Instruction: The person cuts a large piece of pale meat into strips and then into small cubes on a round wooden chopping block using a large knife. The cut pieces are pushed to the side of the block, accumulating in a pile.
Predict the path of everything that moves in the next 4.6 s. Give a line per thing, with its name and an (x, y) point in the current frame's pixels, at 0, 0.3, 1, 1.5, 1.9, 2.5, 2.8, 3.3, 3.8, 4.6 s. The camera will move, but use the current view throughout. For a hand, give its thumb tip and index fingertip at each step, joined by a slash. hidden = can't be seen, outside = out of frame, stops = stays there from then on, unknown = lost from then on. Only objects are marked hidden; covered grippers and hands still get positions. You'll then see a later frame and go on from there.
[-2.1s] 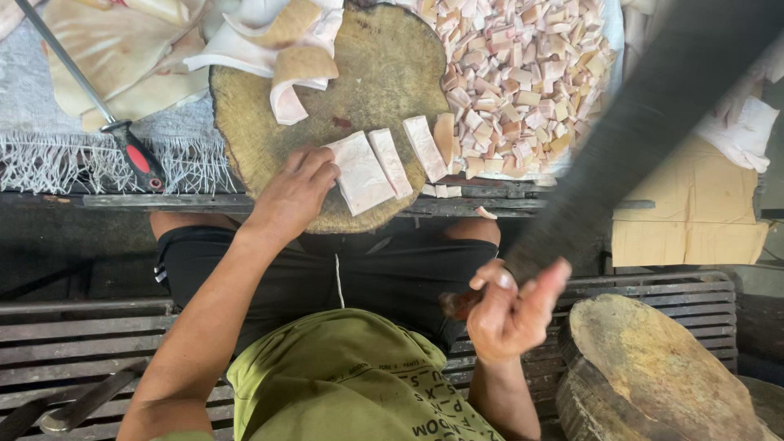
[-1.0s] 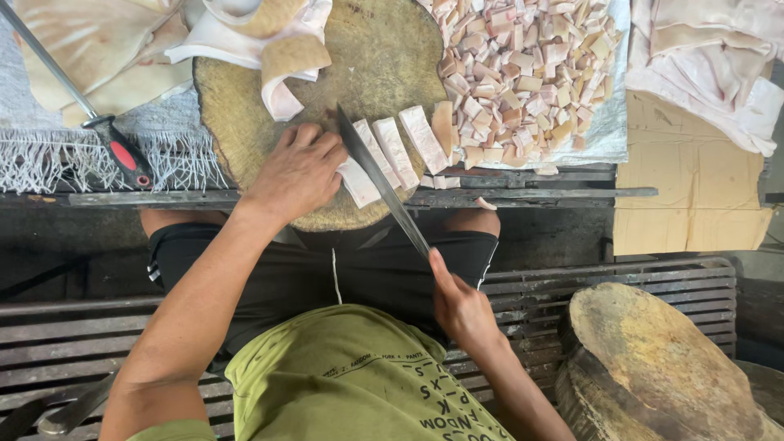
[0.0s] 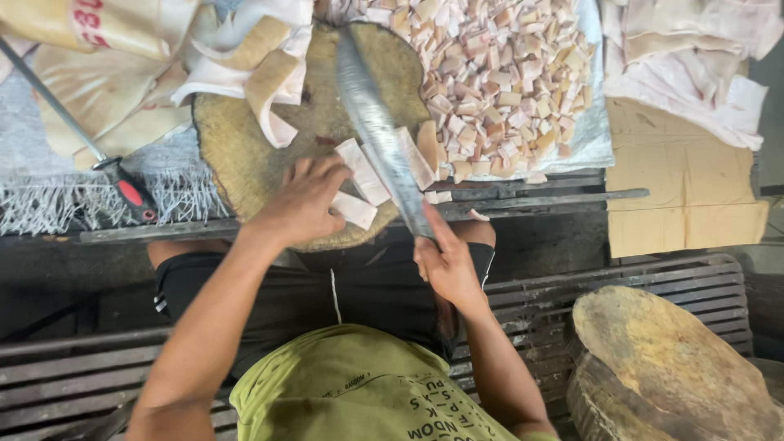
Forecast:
large machete-style knife: (387, 153) (470, 164) (453, 163) (439, 159) (431, 174) (429, 165) (414, 161) (502, 130) (503, 132) (401, 175)
short pale pork skin strip: (350, 209) (345, 207) (345, 207) (345, 207) (345, 209) (375, 173) stops
short pale pork skin strip: (415, 158) (417, 170) (391, 179) (313, 91) (305, 102) stops
short pale pork skin strip: (429, 145) (431, 144) hidden hidden (316, 128) (333, 95) (324, 107) (308, 128) stops
short pale pork skin strip: (386, 165) (395, 189) (383, 183) (330, 90) (338, 104) (354, 107) (346, 98) stops
short pale pork skin strip: (361, 170) (367, 177) hidden hidden (285, 113) stops
left hand: (334, 220)/(350, 176) (372, 165)/(434, 153) (365, 170)/(390, 157) (312, 125)/(310, 66) (337, 222)/(340, 185) (368, 148)/(359, 128) (355, 164)/(352, 131) (347, 200)/(350, 166) (356, 196)/(357, 170) (372, 188)/(370, 167)
right hand: (421, 245)/(424, 206) (465, 242)/(481, 204) (447, 235)/(465, 199) (437, 231)/(452, 193) (433, 240)/(446, 203) (433, 244)/(445, 206) (427, 249)/(440, 212) (458, 255)/(483, 227) (463, 262)/(489, 232) (429, 263)/(437, 225)

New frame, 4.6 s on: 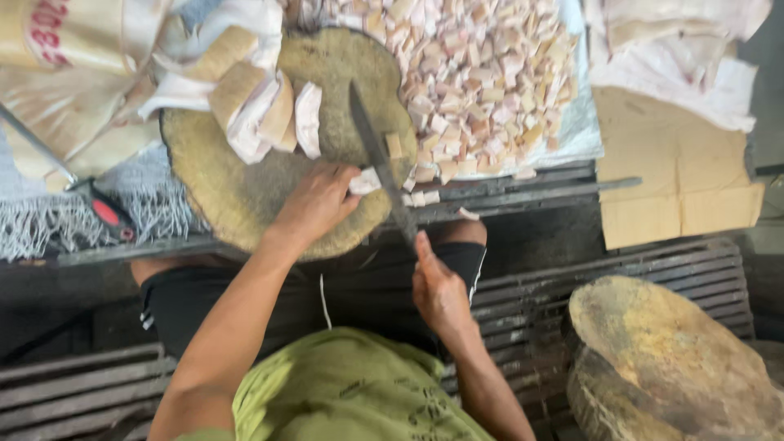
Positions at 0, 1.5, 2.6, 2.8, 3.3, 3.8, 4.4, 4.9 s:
large machete-style knife: (386, 178) (454, 157) (376, 161) (351, 184) (393, 176) (452, 142) (411, 153) (415, 149)
short pale pork skin strip: (278, 113) (294, 89) (320, 193) (319, 197) (346, 198) (338, 204) (344, 198) (343, 199)
short pale pork skin strip: (287, 137) (319, 99) (375, 172) stops
left hand: (358, 192)/(354, 171) (333, 126)/(309, 89) (326, 187)/(328, 181) (321, 192)/(325, 188) (347, 204)/(339, 192) (320, 212)/(306, 198) (328, 213)/(321, 205) (333, 208)/(324, 200)
right hand: (420, 266)/(425, 227) (456, 242)/(469, 206) (413, 265)/(419, 223) (401, 277)/(397, 236) (426, 259)/(427, 222) (436, 273)/(453, 246) (424, 280)/(431, 247) (422, 281)/(432, 249)

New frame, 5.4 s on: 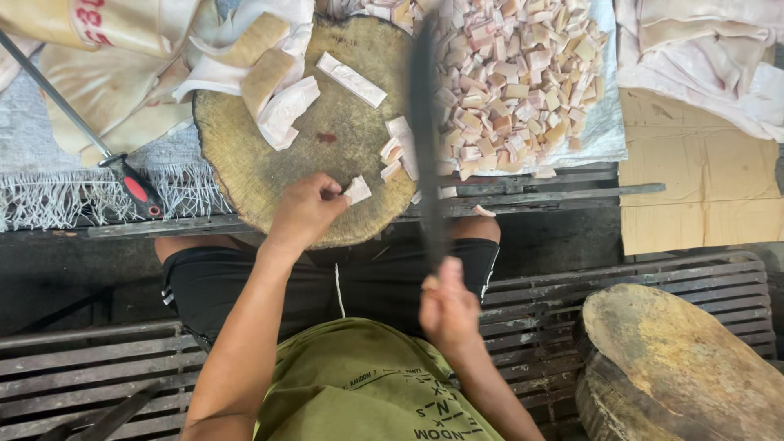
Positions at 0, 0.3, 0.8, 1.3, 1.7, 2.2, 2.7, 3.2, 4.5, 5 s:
large machete-style knife: (425, 153) (409, 170) (467, 172) (386, 204) (422, 173) (431, 150) (446, 137) (453, 141) (448, 143) (421, 182)
short pale pork skin strip: (403, 145) (403, 145) (418, 154) (336, 72) (368, 184) (365, 180) (368, 182) (364, 184) hidden hidden
left hand: (346, 199)/(334, 190) (333, 163)/(335, 148) (393, 132)/(401, 131) (330, 80)/(327, 67) (354, 188)/(358, 176) (338, 191)/(336, 179) (351, 194)/(347, 180) (354, 193)/(344, 185) (318, 95)/(329, 65) (326, 90)/(352, 63)
right hand: (428, 280)/(439, 247) (433, 275)/(445, 236) (463, 255)/(479, 221) (437, 297)/(438, 258) (444, 255)/(451, 220) (442, 267)/(455, 238) (442, 270)/(456, 240) (439, 274)/(451, 245) (472, 237)/(481, 205) (456, 264)/(463, 230)

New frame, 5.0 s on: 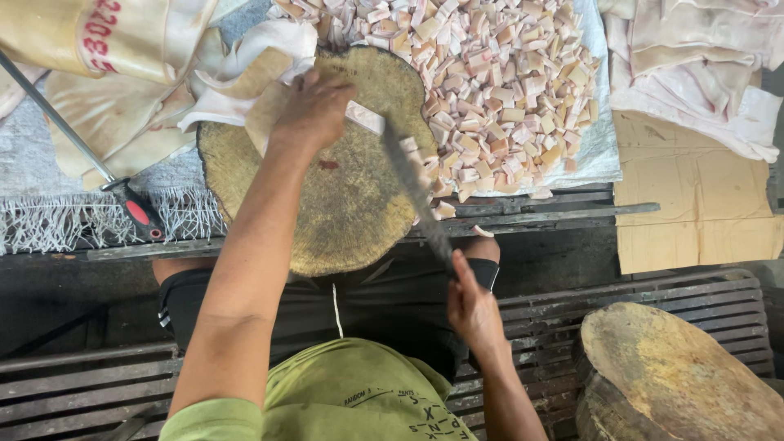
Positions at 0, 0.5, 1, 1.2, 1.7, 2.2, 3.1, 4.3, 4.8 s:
large machete-style knife: (419, 202) (439, 186) (479, 155) (469, 163) (492, 167) (481, 168) (410, 209) (543, 154) (509, 157)
short pale pork skin strip: (358, 114) (391, 171) (377, 206) (379, 207) (381, 204) (380, 202) hidden hidden hidden
short pale pork skin strip: (293, 149) (293, 149) (293, 149) (293, 149) (293, 149) (293, 149) (299, 150) (380, 211) (381, 210)
left hand: (326, 113)/(352, 86) (377, 173)/(374, 172) (366, 230)/(356, 197) (353, 234)/(349, 212) (361, 219)/(355, 204) (366, 212)/(359, 200) (294, 166)/(276, 136) (347, 212)/(343, 197) (355, 208)/(352, 196)
right hand: (454, 284)/(461, 250) (450, 268)/(464, 234) (468, 284)/(493, 254) (461, 280)/(475, 270) (457, 292)/(479, 267) (451, 295)/(474, 268) (440, 310)/(448, 276) (470, 288)/(500, 278) (460, 290)/(481, 269)

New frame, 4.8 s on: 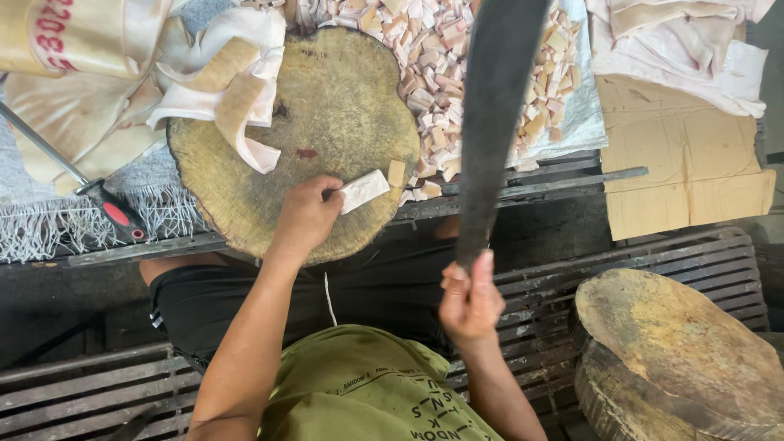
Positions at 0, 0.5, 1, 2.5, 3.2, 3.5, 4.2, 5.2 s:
large machete-style knife: (490, 129) (522, 131) (495, 144) (383, 124) (385, 144) (461, 108) (386, 124) (361, 136)
long curled pork skin strip: (238, 110) (238, 110) (238, 110) (228, 52) (337, 179) stops
left hand: (340, 194)/(337, 182) (343, 194)/(338, 185) (344, 194)/(337, 187) (263, 102)/(216, 88) (335, 177)/(328, 175) (328, 183)/(315, 171) (303, 190)/(300, 182) (312, 189)/(309, 179)
right hand: (451, 268)/(469, 245) (456, 270)/(482, 245) (458, 279)/(478, 255) (405, 203)/(410, 167) (416, 236)/(423, 199) (449, 237)/(471, 205) (420, 245)/(427, 210) (410, 248)/(417, 215)

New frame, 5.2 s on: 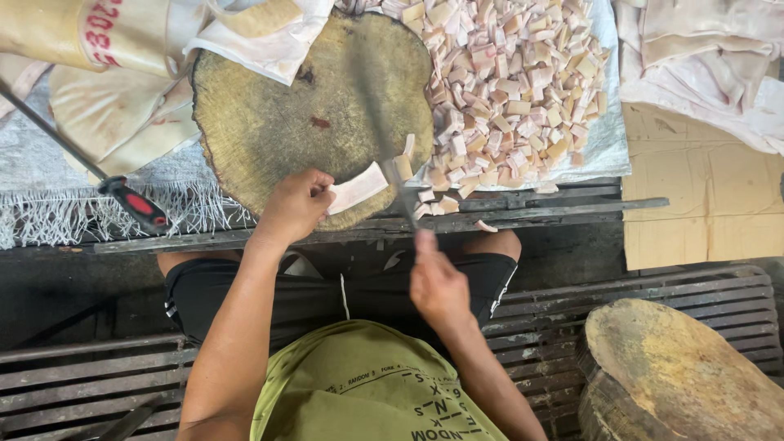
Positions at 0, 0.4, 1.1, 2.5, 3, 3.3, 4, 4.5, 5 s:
large machete-style knife: (383, 147) (494, 131) (361, 183) (446, 153) (439, 157) (417, 160) (449, 140) (441, 145) (414, 144)
long tan pork skin strip: (258, 16) (258, 16) (258, 16) (273, 18) (366, 146) (368, 193) (358, 198) (365, 200) (368, 198)
left hand: (331, 195)/(328, 185) (340, 195)/(334, 183) (339, 192)/(335, 187) (254, 39)/outside (335, 162)/(343, 145) (347, 216)/(355, 190) (338, 220)/(332, 203) (347, 217)/(342, 204) (354, 210)/(351, 204)
right hand: (423, 262)/(433, 229) (444, 266)/(468, 239) (410, 276)/(410, 243) (457, 239)/(471, 206) (442, 249)/(458, 213) (439, 259)/(453, 224) (454, 269)/(472, 238) (452, 273)/(468, 244) (442, 268)/(453, 236)

